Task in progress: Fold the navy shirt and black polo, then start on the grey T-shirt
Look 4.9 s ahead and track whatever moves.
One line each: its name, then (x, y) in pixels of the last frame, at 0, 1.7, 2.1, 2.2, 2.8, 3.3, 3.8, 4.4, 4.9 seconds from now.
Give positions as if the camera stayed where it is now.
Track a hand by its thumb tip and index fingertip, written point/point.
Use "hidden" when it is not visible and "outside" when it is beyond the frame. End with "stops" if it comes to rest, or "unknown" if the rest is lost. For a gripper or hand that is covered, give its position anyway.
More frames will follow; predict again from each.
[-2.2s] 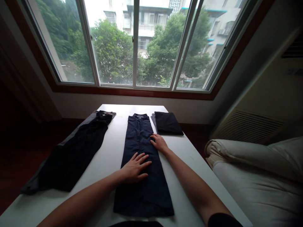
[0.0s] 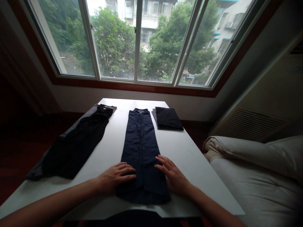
navy shirt: (141, 152) (136, 145) (137, 145) (137, 145) (137, 145) (138, 147) (137, 145) (135, 140) (135, 137)
left hand: (124, 188)/(137, 178) (126, 122)/(126, 123) (129, 124)/(128, 123) (127, 122)/(127, 122) (126, 121)/(126, 119) (139, 133)/(139, 126) (135, 126)/(134, 121) stops
right hand: (165, 176)/(155, 167) (151, 123)/(152, 126) (147, 123)/(147, 119) (148, 121)/(148, 116) (150, 122)/(150, 119) (139, 130)/(141, 125) (142, 127)/(144, 122) (137, 132)/(139, 124) (136, 139)/(136, 132)

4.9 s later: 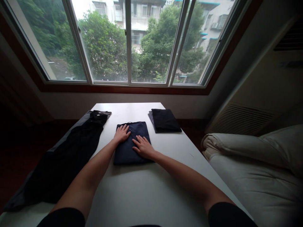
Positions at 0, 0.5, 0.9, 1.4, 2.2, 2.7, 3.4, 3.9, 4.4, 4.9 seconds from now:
navy shirt: (133, 144) (134, 144) (133, 144) (133, 144) (141, 147) (138, 140) (138, 134) stops
left hand: (131, 132)/(129, 126) (137, 134)/(137, 128) (143, 142)/(142, 134) (143, 141)/(142, 134) (133, 146)/(133, 137) (128, 136)/(131, 130) (127, 142)/(128, 138) (127, 149)/(127, 152) (136, 150)/(136, 141) (138, 164)/(143, 153)
right hand: (133, 148)/(132, 140) (152, 143)/(150, 143) (150, 159)/(145, 161) (157, 163)/(149, 163) (173, 136)/(171, 137) (139, 151)/(135, 143) (138, 141)/(137, 136) (141, 139)/(141, 135) (136, 142)/(137, 134) (144, 138)/(145, 132)

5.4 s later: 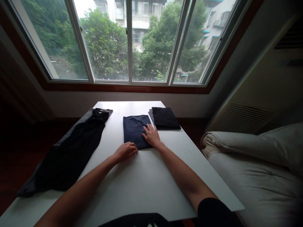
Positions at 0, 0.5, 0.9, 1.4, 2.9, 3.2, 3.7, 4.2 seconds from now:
left hand: (137, 151)/(138, 153) (135, 149)/(134, 151) (132, 146)/(128, 149) (136, 150)/(137, 140) stops

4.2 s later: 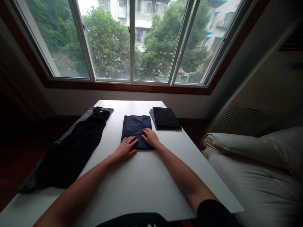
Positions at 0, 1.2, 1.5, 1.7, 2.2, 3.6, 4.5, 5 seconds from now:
left hand: (136, 151)/(139, 140) (137, 151)/(139, 140) (135, 147)/(135, 138) (132, 144)/(132, 136) (129, 143)/(130, 136) (130, 143)/(130, 136) unknown

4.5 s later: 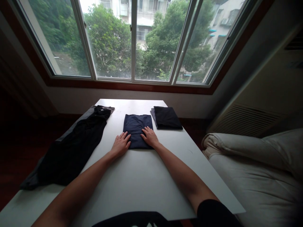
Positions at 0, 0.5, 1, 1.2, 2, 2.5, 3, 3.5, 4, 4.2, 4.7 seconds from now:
navy shirt: (138, 131) (138, 131) (138, 131) (138, 131) (138, 131) (138, 131) (138, 131) (138, 131) (137, 128) (137, 127) (137, 124)

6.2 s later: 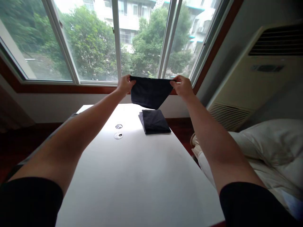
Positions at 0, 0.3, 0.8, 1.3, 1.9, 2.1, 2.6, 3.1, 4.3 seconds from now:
navy shirt: (151, 91) (155, 115) (152, 120) stops
black polo shirt: (52, 161) (52, 161) (52, 161) (52, 161) (46, 166) (46, 166) (61, 165) (61, 166) (109, 186)
grey T-shirt: (38, 147) (38, 147) (38, 147) (38, 147) (38, 147) (38, 147) (43, 150) (41, 151) (48, 149)
left hand: (135, 83)/(135, 82) (143, 121)/(145, 122) (144, 132)/(146, 132) (142, 136)/(144, 132) (88, 134)/(86, 130) (86, 137)/(87, 134) (108, 140)/(110, 141) (94, 136)/(91, 136) (86, 136)/(87, 132)
right hand: (170, 84)/(172, 84) (169, 118)/(168, 119) (170, 129)/(168, 128) (155, 126)/(154, 123) (137, 129)/(137, 127) (125, 136)/(125, 134) (126, 138)/(125, 137) (125, 138)/(125, 138) (118, 150)/(115, 148)

